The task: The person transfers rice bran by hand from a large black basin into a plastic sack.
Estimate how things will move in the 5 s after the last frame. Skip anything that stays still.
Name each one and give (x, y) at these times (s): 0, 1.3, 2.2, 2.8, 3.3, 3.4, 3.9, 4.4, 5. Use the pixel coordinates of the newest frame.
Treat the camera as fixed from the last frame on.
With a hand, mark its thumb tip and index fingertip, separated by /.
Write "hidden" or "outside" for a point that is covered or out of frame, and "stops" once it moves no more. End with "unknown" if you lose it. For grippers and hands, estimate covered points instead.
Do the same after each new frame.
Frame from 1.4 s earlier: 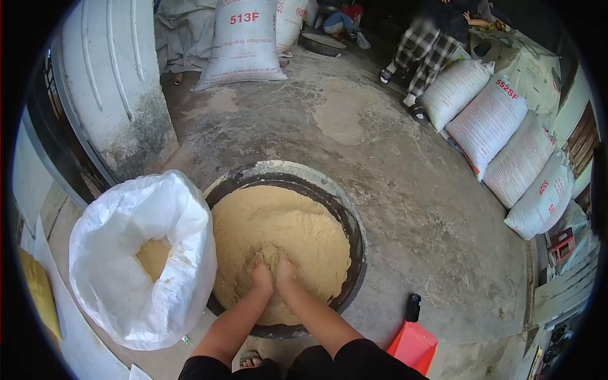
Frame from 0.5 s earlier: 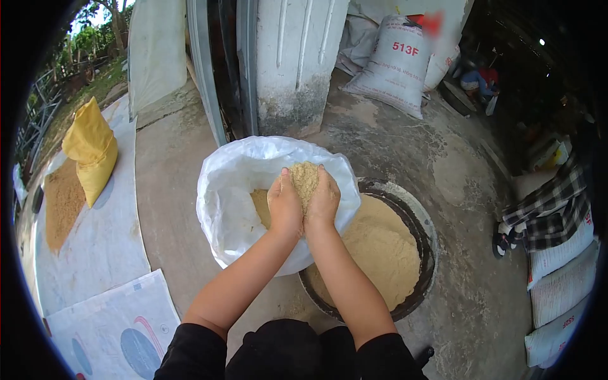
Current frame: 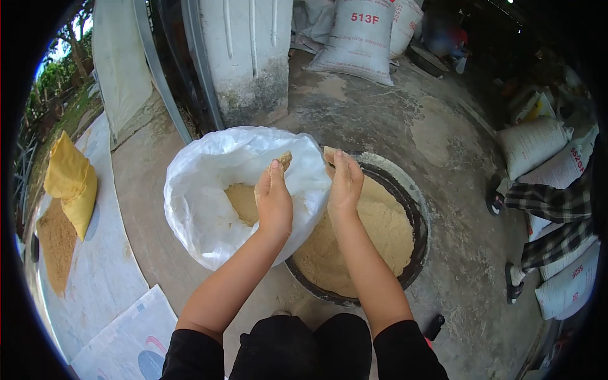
tan rice bran: (366, 237) (370, 212) (250, 205) (384, 234) (359, 230) (357, 228) (358, 226) (358, 227) (353, 231)
left hand: (275, 163)/(287, 159) (354, 197)/(362, 203) (224, 161)/(236, 163) (370, 200)/(360, 182) (323, 239)/(312, 220) (324, 231)/(312, 222) unknown
right hand: (339, 152)/(328, 152) (387, 208)/(380, 206) (248, 157)/(247, 163) (383, 190)/(378, 193) (383, 205)/(393, 212) (372, 197)/(383, 203) (323, 240)/(322, 226) (296, 247)/(292, 240) (351, 210)/(352, 209)

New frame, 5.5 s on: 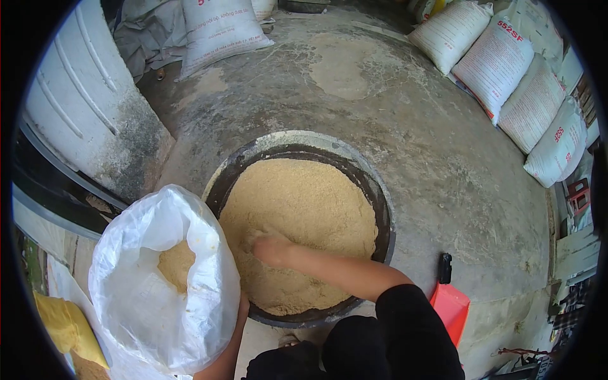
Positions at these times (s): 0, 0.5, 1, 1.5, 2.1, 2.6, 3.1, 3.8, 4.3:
tan rice bran: (299, 228) (294, 235) (303, 237) (296, 237) (291, 240) (294, 237) (300, 230) (297, 234) (139, 263)
right hand: (263, 257)/(254, 251) (279, 202)/(277, 200) (323, 258)/(334, 241) (319, 270)/(342, 253) (281, 273)/(294, 252) (283, 300)/(266, 291) (313, 277)/(302, 267) (310, 219)/(303, 218) (173, 204)/(158, 205)

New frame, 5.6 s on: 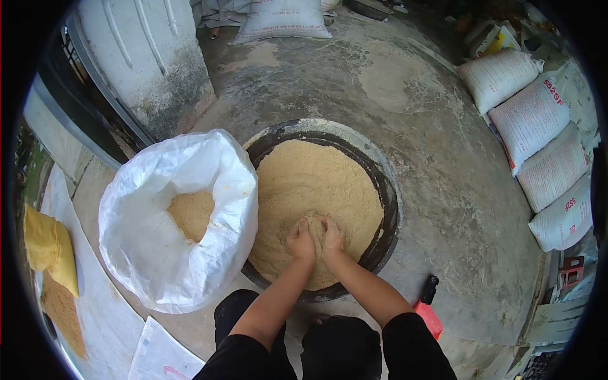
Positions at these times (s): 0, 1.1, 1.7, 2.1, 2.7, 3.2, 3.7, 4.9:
tan rice bran: (316, 228) (260, 230) (316, 226) (316, 219) (182, 184) (285, 228) (319, 214) (159, 194)
left hand: (301, 219)/(306, 222) (158, 188)/(168, 177) (300, 224)/(294, 224) (299, 213)/(309, 215) (148, 180)/(170, 178) (174, 177)/(190, 173) (296, 208)/(295, 207) (148, 186)/(162, 178)
right hand: (329, 215)/(319, 217) (189, 159)/(184, 168) (336, 218)/(328, 223) (334, 208)/(329, 208) (204, 153)/(198, 153) (227, 146)/(216, 160) (347, 203)/(342, 209) (180, 160)/(174, 171)

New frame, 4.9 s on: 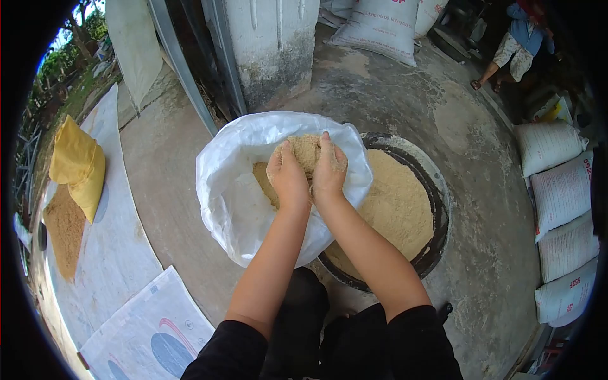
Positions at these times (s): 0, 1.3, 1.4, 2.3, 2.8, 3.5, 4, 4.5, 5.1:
tan rice bran: (306, 154) (383, 220) (385, 221) (394, 214) (394, 214) (391, 207) (381, 161) (291, 170) (394, 221)
left hand: (284, 142)/(298, 141) (380, 216)/(374, 219) (380, 213)/(379, 216) (293, 156)/(300, 154) (393, 204)/(390, 197) (376, 196)/(382, 199) (353, 140)/(368, 145) (269, 161)/(280, 157) (389, 202)/(385, 200)
right hand: (328, 134)/(310, 139) (390, 219)/(386, 224) (393, 218)/(389, 222) (315, 144)/(304, 155) (426, 207)/(421, 208) (403, 209)/(395, 205) (401, 152)/(384, 143) (307, 148)/(299, 157) (421, 203)/(418, 207)

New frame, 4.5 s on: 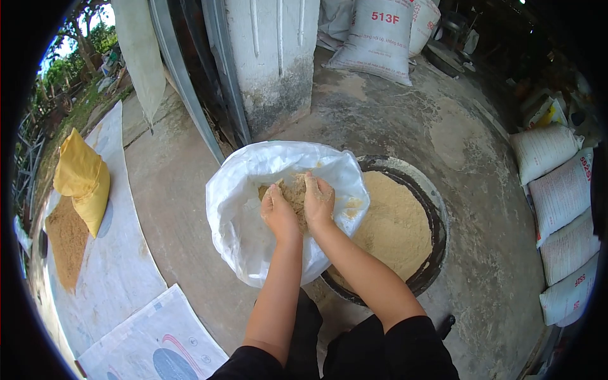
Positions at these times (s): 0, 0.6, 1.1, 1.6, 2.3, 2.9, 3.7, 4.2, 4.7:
tan rice bran: (295, 195) (393, 239) (385, 216) (410, 215) (291, 196) (397, 228) (393, 232) (346, 182) (381, 227)
left hand: (273, 187)/(284, 183) (387, 221)/(383, 220) (377, 211)/(372, 211) (393, 195)/(400, 199) (268, 184)/(280, 181) (397, 223)/(395, 213) (383, 219)/(388, 224) (321, 173)/(338, 170) (283, 184)/(299, 179)
right hand: (309, 175)/(301, 183) (419, 221)/(415, 225) (397, 217)/(391, 219) (423, 210)/(415, 202) (301, 174)/(293, 177) (417, 212)/(405, 214) (406, 226)/(397, 224) (367, 168)/(350, 162) (320, 174)/(311, 180)

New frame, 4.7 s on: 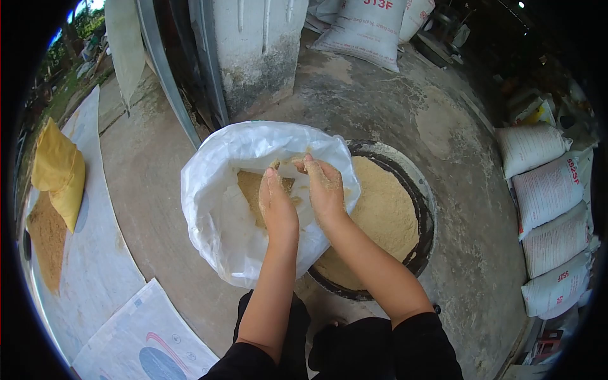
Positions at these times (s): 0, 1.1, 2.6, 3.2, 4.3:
tan rice bran: (375, 218) (364, 237) (392, 231) (360, 253) (290, 170)
left hand: (266, 170)/(284, 164) (361, 231)/(358, 232) (386, 203)/(381, 196) (359, 243)/(350, 241) (264, 158)/(283, 155)
right hand: (308, 158)/(297, 165) (371, 232)/(366, 237) (409, 192)/(385, 194) (377, 243)/(365, 248) (306, 152)/(286, 156)

